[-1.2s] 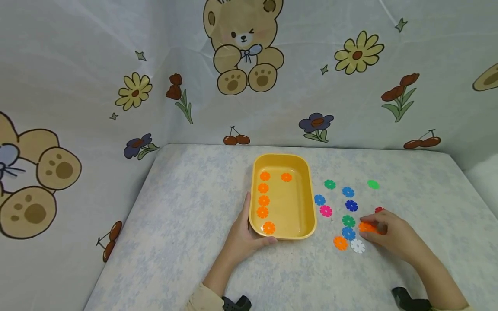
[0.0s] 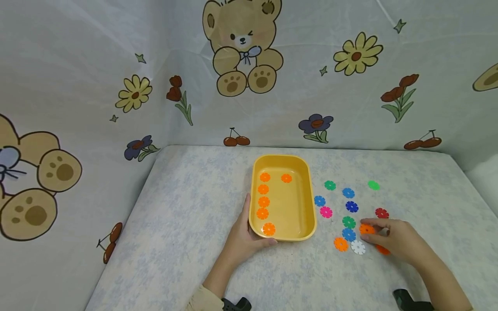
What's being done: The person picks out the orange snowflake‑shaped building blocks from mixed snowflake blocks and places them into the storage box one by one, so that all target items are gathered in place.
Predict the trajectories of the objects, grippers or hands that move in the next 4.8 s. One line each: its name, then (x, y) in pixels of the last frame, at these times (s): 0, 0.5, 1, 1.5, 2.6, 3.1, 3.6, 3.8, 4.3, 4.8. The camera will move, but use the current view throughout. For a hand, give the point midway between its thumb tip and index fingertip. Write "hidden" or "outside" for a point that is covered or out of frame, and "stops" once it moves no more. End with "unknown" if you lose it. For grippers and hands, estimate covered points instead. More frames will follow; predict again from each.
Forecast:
orange snowflake block: (366, 230) (353, 208) (301, 184) (280, 186) stops
right hand: (364, 234) (353, 210) (301, 188) (281, 191) (281, 192) (305, 171) (359, 208) (367, 230) (373, 241) (373, 240)

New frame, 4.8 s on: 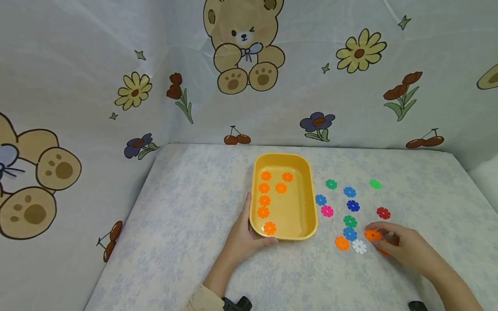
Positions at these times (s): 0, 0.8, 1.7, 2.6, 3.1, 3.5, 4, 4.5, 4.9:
orange snowflake block: (373, 234) (336, 199) (287, 197) stops
right hand: (374, 239) (339, 204) (288, 202) (291, 204) (320, 195) (370, 227) (389, 257) (387, 255) (386, 254)

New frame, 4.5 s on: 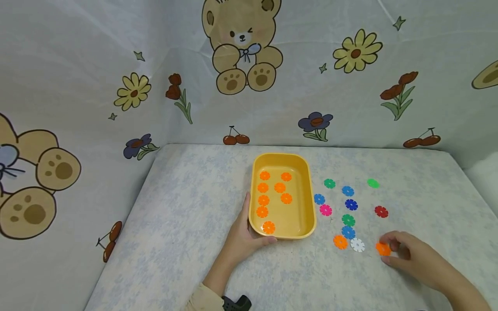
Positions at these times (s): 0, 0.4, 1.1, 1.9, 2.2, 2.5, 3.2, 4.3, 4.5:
orange snowflake block: (383, 249) (383, 250) (385, 251) (383, 247) (382, 246) (360, 226) (280, 206) (275, 210) (275, 210)
right hand: (385, 253) (384, 252) (384, 254) (379, 250) (378, 249) (358, 231) (280, 213) (293, 193) (318, 194)

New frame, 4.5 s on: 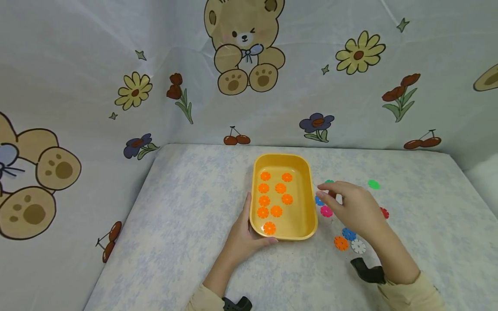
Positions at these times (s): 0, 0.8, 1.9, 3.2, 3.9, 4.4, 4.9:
orange snowflake block: (342, 243) (341, 243) (340, 245) (328, 220) (285, 220) (285, 223) (285, 224)
right hand: (320, 195) (343, 249) (342, 249) (329, 223) (287, 227) (289, 230) (284, 215)

